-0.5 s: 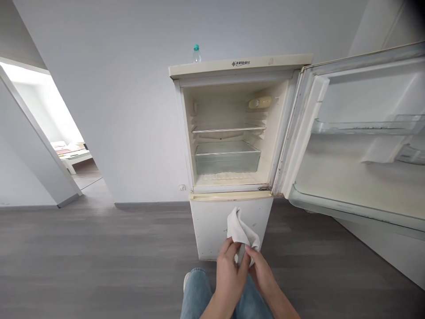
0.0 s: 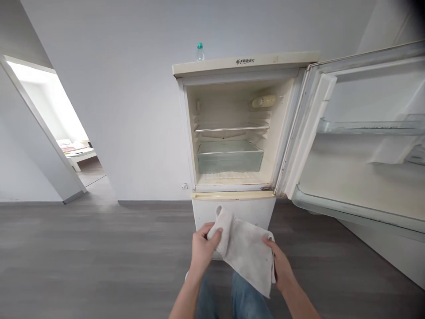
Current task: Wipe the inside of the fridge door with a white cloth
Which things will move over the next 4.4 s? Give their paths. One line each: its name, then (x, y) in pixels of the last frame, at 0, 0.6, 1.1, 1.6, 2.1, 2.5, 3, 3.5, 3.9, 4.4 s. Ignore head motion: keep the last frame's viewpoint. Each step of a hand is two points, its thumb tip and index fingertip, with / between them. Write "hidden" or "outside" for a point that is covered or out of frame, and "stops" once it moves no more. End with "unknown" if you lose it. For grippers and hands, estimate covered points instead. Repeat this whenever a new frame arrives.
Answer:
white cloth: (244, 248) (225, 261) (244, 261) (241, 248) (214, 256) (227, 267) (222, 255) (225, 253) (221, 256) (229, 255)
left hand: (222, 229)/(224, 229) (222, 238)/(229, 237) (222, 239)/(220, 242) (226, 245)/(225, 239) (211, 228)/(211, 226) (211, 246)/(219, 247) (198, 236)/(209, 236) unknown
right hand: (260, 236)/(251, 237) (243, 240)/(232, 233) (245, 235)/(242, 237) (249, 227)/(245, 220) (229, 260)/(220, 253) (232, 244)/(225, 244) (239, 236)/(232, 230) (237, 234)/(237, 234) (237, 237)/(236, 242) (246, 235)/(246, 237)

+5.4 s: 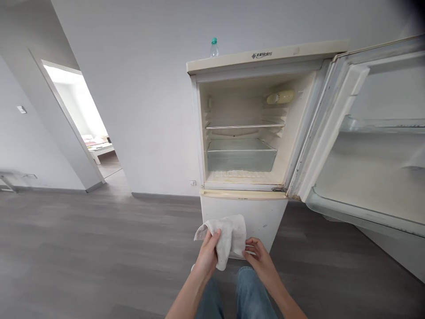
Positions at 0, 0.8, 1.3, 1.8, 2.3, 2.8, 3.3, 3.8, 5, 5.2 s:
white cloth: (225, 237) (221, 241) (222, 242) (223, 236) (230, 256) (241, 259) (237, 260) (241, 271) (242, 264) (244, 269)
left hand: (218, 228)/(219, 220) (208, 229)/(216, 224) (207, 229)/(216, 224) (202, 225)/(203, 216) (220, 232)/(225, 229) (229, 248)/(231, 238) (231, 262)/(235, 250) (226, 245)/(228, 243) unknown
right hand: (244, 247)/(247, 244) (243, 247)/(247, 246) (245, 245)/(250, 243) (254, 244)/(257, 238) (246, 240)/(239, 236) (253, 236)/(245, 231) (251, 242)/(244, 234) (247, 249)/(241, 239) (257, 246)/(255, 240) (257, 246)/(257, 246)

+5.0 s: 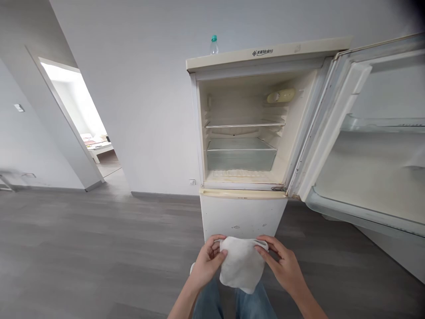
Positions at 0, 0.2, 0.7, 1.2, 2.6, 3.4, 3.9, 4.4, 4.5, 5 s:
white cloth: (242, 263) (244, 269) (230, 258) (236, 254) (235, 257) (237, 246) (226, 246) (227, 248) (231, 248) (234, 244)
right hand: (257, 246)/(254, 240) (257, 246)/(257, 245) (241, 256)/(232, 251) (253, 238)/(246, 237) (250, 239)/(243, 228) (258, 229)/(257, 241) (255, 231)/(247, 218) (243, 234)/(234, 229) (245, 230)/(237, 228) (249, 231)/(246, 227)

